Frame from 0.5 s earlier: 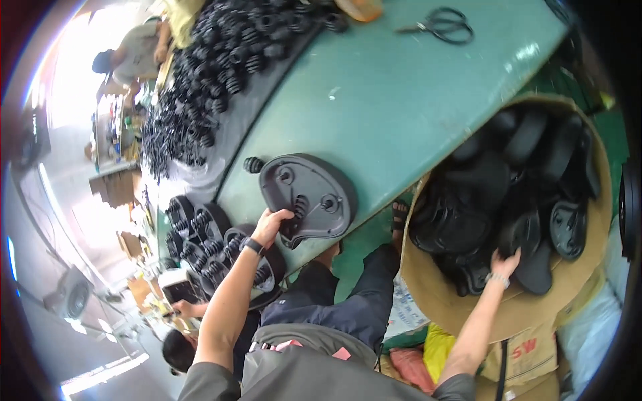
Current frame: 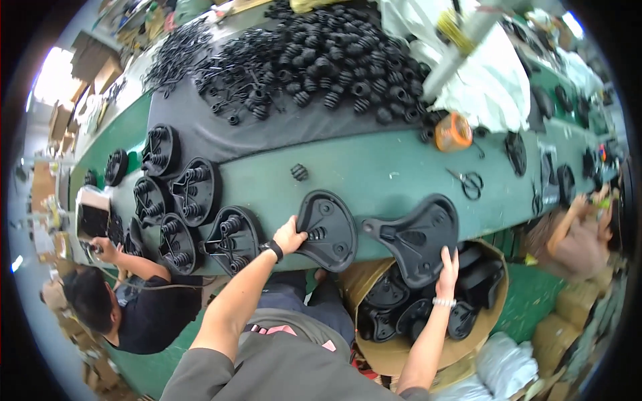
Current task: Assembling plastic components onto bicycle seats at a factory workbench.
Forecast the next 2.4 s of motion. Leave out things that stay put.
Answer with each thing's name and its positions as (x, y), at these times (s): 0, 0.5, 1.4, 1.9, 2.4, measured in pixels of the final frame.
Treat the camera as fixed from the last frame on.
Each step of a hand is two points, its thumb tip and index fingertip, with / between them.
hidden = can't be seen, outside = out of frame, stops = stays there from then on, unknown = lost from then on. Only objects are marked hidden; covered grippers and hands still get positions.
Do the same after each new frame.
black bicycle seat shell: (419, 239) (372, 181) (346, 168) stops
black bicycle seat shell: (325, 231) (313, 227) (310, 207) stops
black ribbed plastic spring: (299, 172) (299, 172) (284, 180) hidden hidden
black ribbed plastic spring: hidden hidden (364, 146) (384, 157) hidden
left hand: (305, 234)/(296, 217) (316, 240)/(310, 222) (294, 185)/(283, 187) (374, 207)/(372, 182) (370, 209)/(368, 188)
right hand: (445, 250)/(449, 242) (393, 180)/(401, 176) (362, 155)/(366, 137) (376, 163)/(387, 146) (361, 163)/(358, 151)

